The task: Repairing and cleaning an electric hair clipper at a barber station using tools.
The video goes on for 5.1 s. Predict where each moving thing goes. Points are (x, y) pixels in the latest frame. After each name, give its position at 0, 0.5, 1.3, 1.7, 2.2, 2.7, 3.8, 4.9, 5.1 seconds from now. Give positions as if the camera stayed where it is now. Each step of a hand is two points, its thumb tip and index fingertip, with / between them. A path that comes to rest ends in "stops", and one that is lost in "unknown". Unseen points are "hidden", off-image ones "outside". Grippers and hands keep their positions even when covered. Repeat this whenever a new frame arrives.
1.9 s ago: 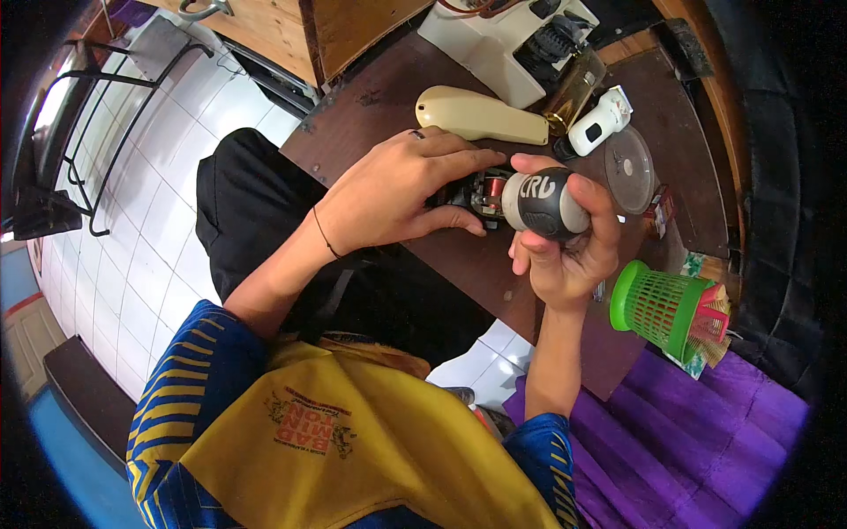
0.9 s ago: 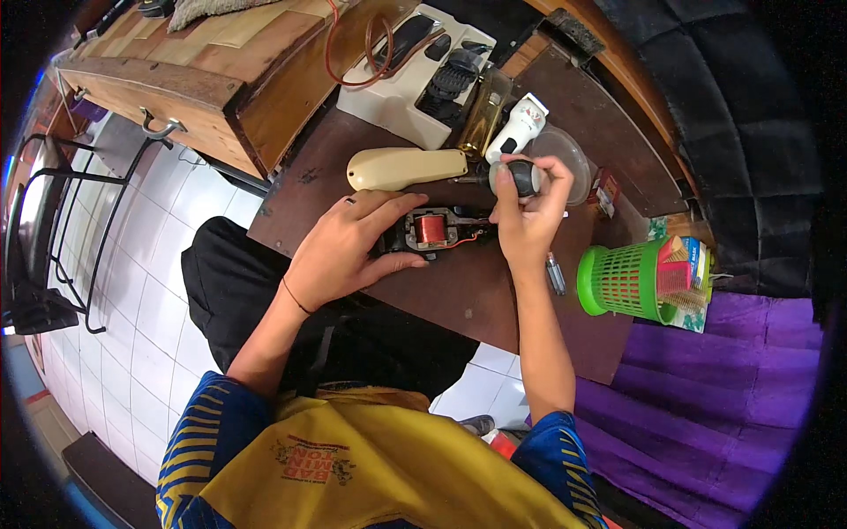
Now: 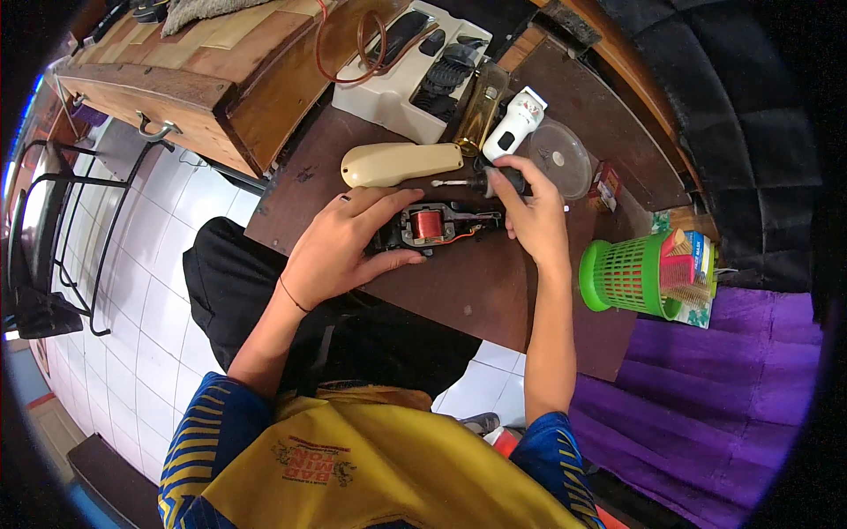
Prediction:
clear purple tester screwdriver with red collar: (550, 258) (550, 258) (613, 167) (630, 184) (623, 180) (619, 177) (538, 203) stops
opened black hair clipper with copper coil: (438, 226) (438, 227) (412, 230) (434, 229) (434, 227) (444, 230) stops
left hand: (418, 258)/(418, 191) (415, 260)/(418, 194) (375, 268)/(379, 195) (405, 256)/(412, 241) (402, 252)/(409, 242) (422, 255)/(425, 241) (427, 248)/(418, 240) stops
right hand: (495, 176)/(500, 167) (562, 176)/(572, 159) (597, 170)/(596, 145) (590, 172)/(586, 165) (592, 170)/(584, 168) (608, 175)/(590, 171) (551, 185)/(519, 194) (540, 188)/(510, 194) (541, 187)/(511, 193)

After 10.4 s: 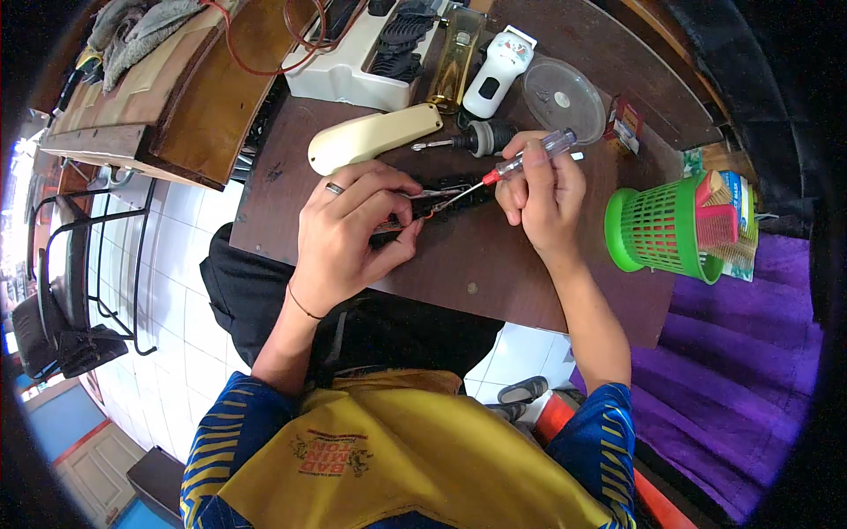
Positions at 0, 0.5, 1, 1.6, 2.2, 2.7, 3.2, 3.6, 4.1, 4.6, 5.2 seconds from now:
clear purple tester screwdriver with red collar: (508, 168) (509, 168) (510, 174) (507, 210) (444, 154) (488, 182) (478, 159) (486, 169) (475, 181) (480, 182) (473, 184)
left hand: (407, 227)/(399, 222) (408, 227)/(399, 222) (408, 225)/(399, 220) (457, 219)/(455, 196) (452, 204)/(454, 188) (443, 202)/(452, 168) (439, 197)/(447, 186) (446, 201)/(459, 176) (454, 204)/(458, 189) stops
right hand: (527, 145)/(505, 157) (525, 147)/(506, 157) (505, 165)/(501, 162) (460, 229)/(490, 197) (538, 189)/(504, 140) (499, 184)/(498, 146) (493, 162)/(498, 100) (486, 156)/(512, 141) (498, 194)/(486, 137) (497, 195)/(493, 145) (488, 187)/(495, 139)

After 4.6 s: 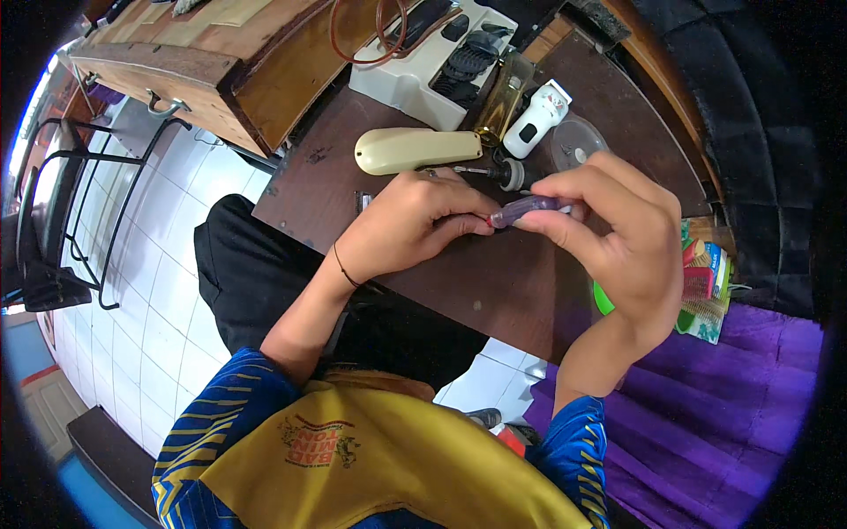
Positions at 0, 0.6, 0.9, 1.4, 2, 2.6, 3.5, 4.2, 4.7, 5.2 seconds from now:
right hand: (533, 224)/(541, 184) (525, 216)/(540, 180) (552, 209)/(553, 178) (544, 218)/(549, 176) (534, 228)/(539, 181) (539, 220)/(543, 183) (531, 212)/(537, 174) (546, 217)/(544, 179) (530, 219)/(542, 191) (534, 229)/(535, 193)

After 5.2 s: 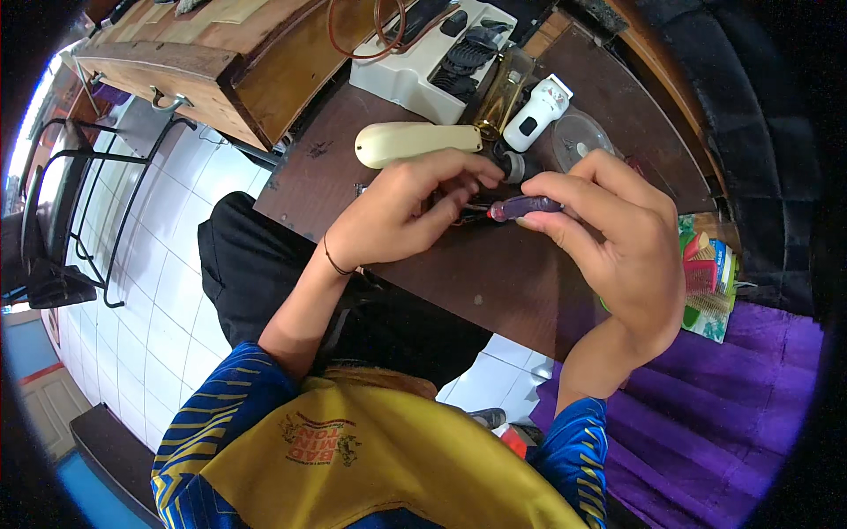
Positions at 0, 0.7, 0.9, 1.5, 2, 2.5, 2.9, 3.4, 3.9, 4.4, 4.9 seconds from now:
clear purple tester screwdriver with red collar: (513, 208) (516, 189) (533, 197) (505, 203) (508, 203) (480, 191) (486, 193) (492, 186) (519, 182) (529, 170) (510, 166)
opened black hair clipper with copper coil: (443, 205) (450, 209) (439, 208) (434, 207) (432, 206) (428, 206) (430, 206) (429, 204) (428, 205) (424, 210) (414, 206)
left hand: (462, 202)/(492, 183) (442, 183)/(472, 159) (430, 210)/(445, 177) (426, 225)/(443, 192) (419, 235)/(433, 180) (416, 230)/(430, 181) (416, 233)/(431, 182) (417, 228)/(419, 188) (411, 231)/(416, 184) (403, 233)/(414, 190) (402, 231)/(409, 186)
right hand: (537, 221)/(536, 184) (523, 185)/(546, 172) (554, 197)/(566, 172) (528, 213)/(540, 185) (530, 217)/(542, 181) (511, 202)/(520, 166) (513, 202)/(523, 166) (519, 198)/(526, 163) (553, 189)/(560, 154) (545, 186)/(555, 141) (521, 190)/(534, 141)

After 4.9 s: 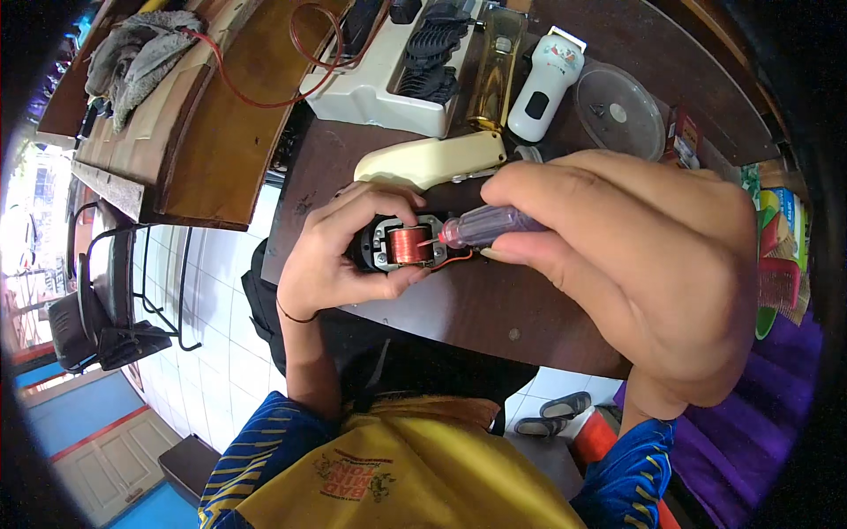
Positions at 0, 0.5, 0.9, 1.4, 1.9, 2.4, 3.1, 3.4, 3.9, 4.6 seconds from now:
clear purple tester screwdriver with red collar: (474, 229) (484, 240) (680, 109) (650, 105) (662, 111) (637, 167) (549, 235) stops
opened black hair clipper with copper coil: (422, 243) (428, 243) (431, 242) (437, 238) (436, 242) (435, 235) stops
right hand: (506, 251)/(500, 181) (533, 254)/(527, 199) (698, 113)/(705, 91) (664, 102)/(670, 91) (674, 109)/(678, 98) (681, 167)/(687, 133) (579, 240)/(592, 200) (576, 234)/(589, 195) (583, 224)/(591, 182) (581, 235)/(591, 192)

